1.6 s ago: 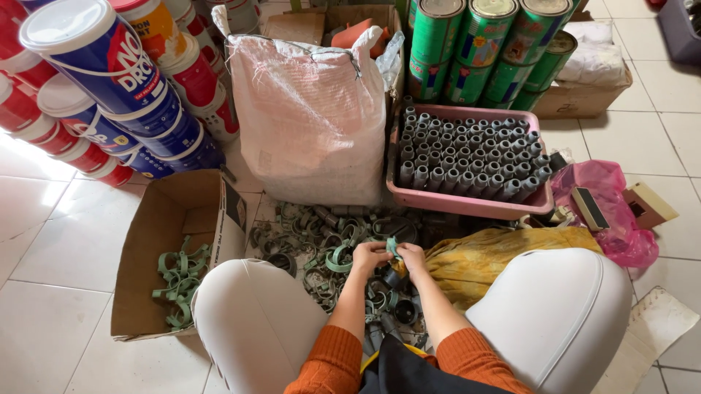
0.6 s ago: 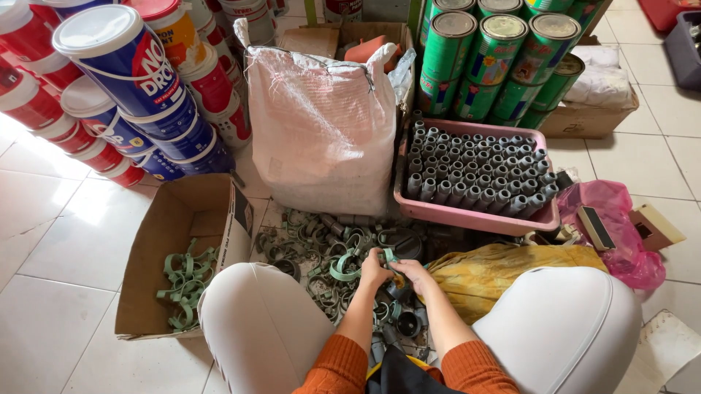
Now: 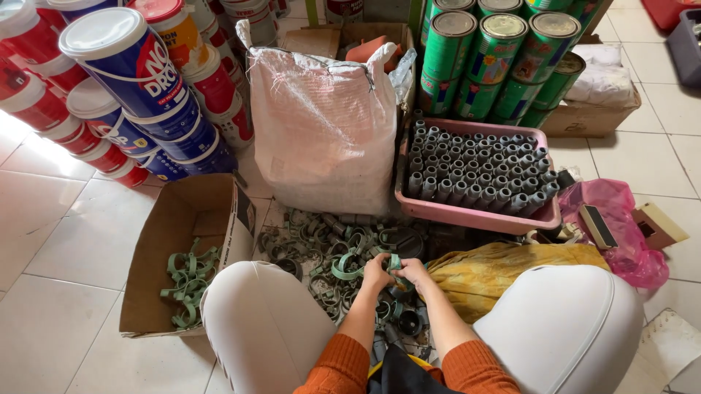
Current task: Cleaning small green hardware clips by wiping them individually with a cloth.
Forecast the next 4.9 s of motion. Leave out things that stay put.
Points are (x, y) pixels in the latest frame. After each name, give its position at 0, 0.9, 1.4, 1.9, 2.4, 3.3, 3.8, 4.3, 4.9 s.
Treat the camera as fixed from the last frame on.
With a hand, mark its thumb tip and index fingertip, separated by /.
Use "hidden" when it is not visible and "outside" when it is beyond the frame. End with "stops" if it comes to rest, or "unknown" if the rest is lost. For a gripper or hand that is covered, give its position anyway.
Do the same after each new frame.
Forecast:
left hand: (392, 284)/(389, 255) (395, 274)/(407, 259) (385, 272)/(386, 239) (395, 285)/(396, 250) (399, 272)/(397, 267) (403, 273)/(399, 271) (405, 273)/(401, 270) (405, 267)/(399, 269) (400, 271)/(399, 274)
right hand: (388, 271)/(392, 269) (400, 253)/(406, 264) (391, 256)/(393, 253) (403, 254)/(404, 259) (398, 254)/(404, 256) (406, 258)/(404, 261) (403, 254)/(403, 259) (402, 258)/(405, 256) (404, 256)/(412, 254)

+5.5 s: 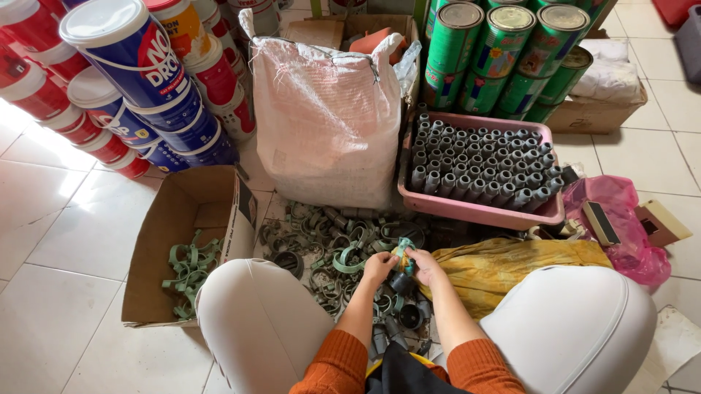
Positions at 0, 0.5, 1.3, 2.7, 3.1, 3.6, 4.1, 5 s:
yellow cloth with teal edge: (499, 266) (499, 265) (498, 266) (485, 266) (485, 253) (495, 250) (513, 256) (503, 254)
left hand: (400, 256)/(397, 259) (394, 254)/(384, 252) (375, 247)/(371, 250) (259, 229)/(254, 232) (355, 251)/(350, 246) (376, 280)/(378, 278) (382, 258)/(388, 250) (379, 220)/(377, 218)
right hand: (403, 247)/(402, 250) (396, 251)/(400, 252) (400, 253)/(399, 247) (395, 280)/(396, 280) (429, 219)/(418, 216) (448, 223)/(445, 219) (464, 235)/(457, 233) (411, 236)/(412, 239)

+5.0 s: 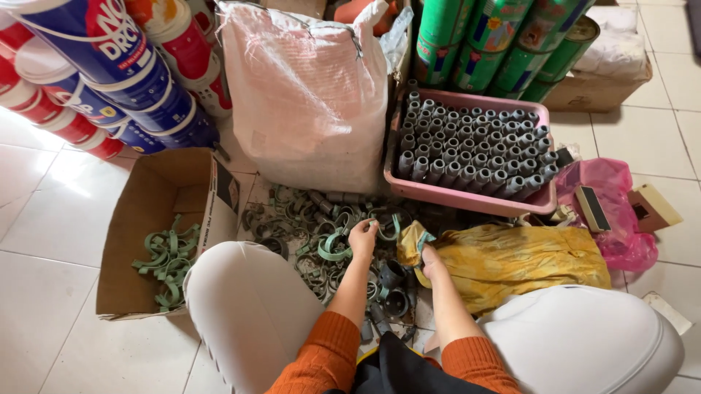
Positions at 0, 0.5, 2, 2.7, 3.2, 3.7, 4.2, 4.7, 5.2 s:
yellow cloth with teal edge: (507, 259) (478, 254) (473, 254) (481, 255) (478, 251) (474, 253) (475, 252) stops
small green pipe clip: (389, 230) (390, 229) (391, 230) (387, 233) (385, 234) (365, 232) (383, 248) stops
left hand: (375, 223)/(372, 220) (384, 235)/(385, 224) (393, 238)/(388, 232) (393, 234)/(384, 244) (391, 235)/(383, 234) (365, 231)/(368, 237) (390, 260)/(383, 263) (386, 249)/(387, 249) (394, 259)/(389, 253)
right hand: (409, 238)/(409, 240) (388, 235)/(390, 237) (395, 234)/(401, 234) (411, 245)/(410, 244) (401, 235)/(401, 237) (387, 230)/(391, 226) (392, 240)/(392, 240) (410, 234)/(411, 239) (393, 242)/(395, 237)

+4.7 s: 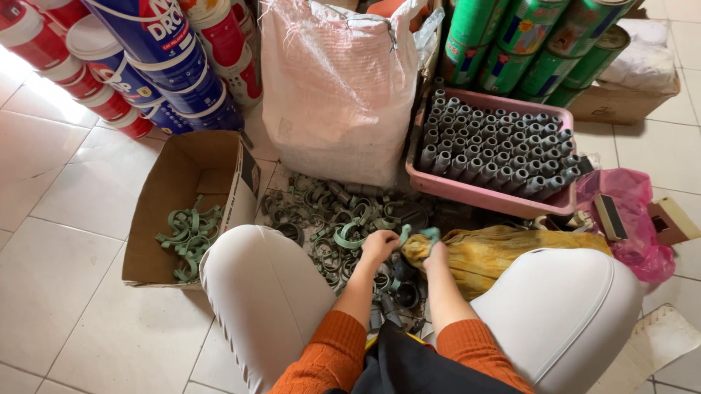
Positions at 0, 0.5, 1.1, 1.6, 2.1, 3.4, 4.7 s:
left hand: (399, 241)/(399, 240) (405, 250)/(401, 245) (398, 235)/(395, 233) (392, 226)/(385, 224) (398, 231)/(389, 230) (400, 232)/(395, 227) (402, 247)/(395, 243)
right hand: (423, 228)/(424, 233) (404, 236)/(406, 231) (425, 219)/(419, 222) (387, 234)/(389, 231) (401, 232)/(392, 232) (397, 219)/(399, 216) (424, 213)/(427, 215)

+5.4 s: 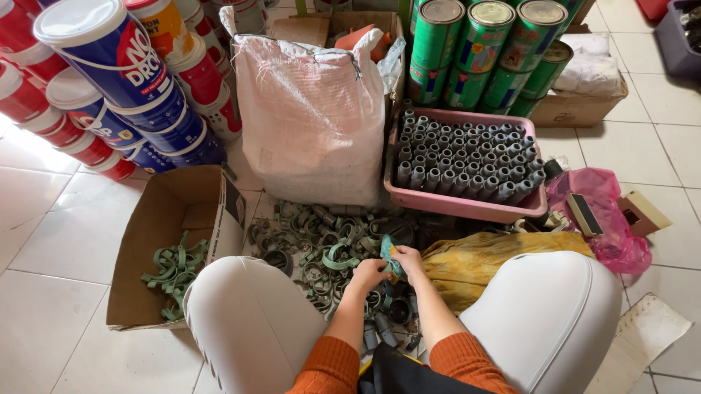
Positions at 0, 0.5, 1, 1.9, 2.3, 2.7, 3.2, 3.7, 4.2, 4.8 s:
yellow cloth with teal edge: (482, 259) (481, 259) (477, 261) (453, 262) (456, 264) (454, 274) (462, 283) (486, 297) (490, 285) (487, 264)
small green pipe clip: (389, 263) (387, 264) (387, 267) (237, 251) hidden hidden hidden hidden hidden hidden
left hand: (390, 273)/(382, 276) (391, 282)/(390, 277) (390, 278)/(386, 273) (226, 263)/(233, 259) (162, 262)/(167, 254) (256, 236)/(258, 233) (275, 223)/(280, 219) (277, 211)/(279, 210) (367, 240)/(367, 237) (363, 242)/(365, 243)
right hand: (389, 254)/(391, 246) (395, 256)/(395, 262) (391, 253)/(393, 259) (385, 258)/(386, 261) (374, 257)/(377, 263) (368, 253)/(366, 252) (381, 272)/(379, 271) (387, 272)/(386, 272) (379, 232)/(381, 221) (390, 235)/(392, 225)

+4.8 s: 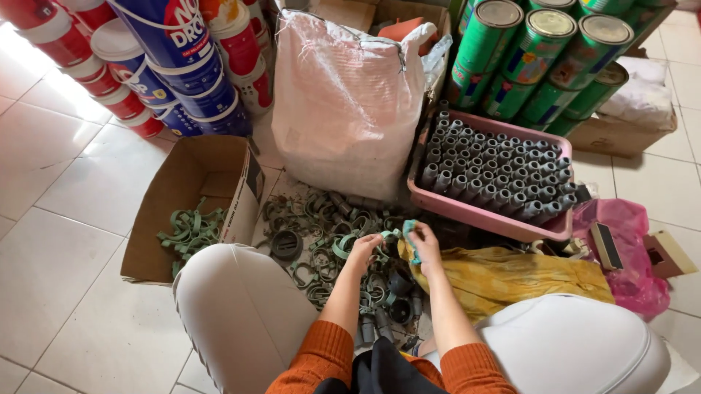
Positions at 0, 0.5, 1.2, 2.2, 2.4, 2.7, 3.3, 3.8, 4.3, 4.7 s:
small green pipe clip: (389, 235) (391, 253) (394, 244) (403, 247) (402, 245) (413, 241) (412, 246) (414, 248) (404, 236) (399, 250)
left hand: (381, 235)/(383, 236) (389, 241)/(385, 247) (390, 243)/(391, 242) (406, 244)/(405, 244) (399, 242)/(397, 242) (415, 240)/(412, 249) (418, 259)/(414, 257) (418, 253)/(412, 248) (412, 246)/(402, 242) (395, 239)/(389, 238)
right hand: (409, 232)/(412, 223) (404, 240)/(408, 236) (402, 240)/(401, 234) (415, 237)/(413, 240) (411, 237)/(409, 236) (426, 237)/(423, 235) (423, 242)/(421, 242) (427, 240)/(424, 241) (411, 236)/(414, 234) (414, 236)/(416, 233)

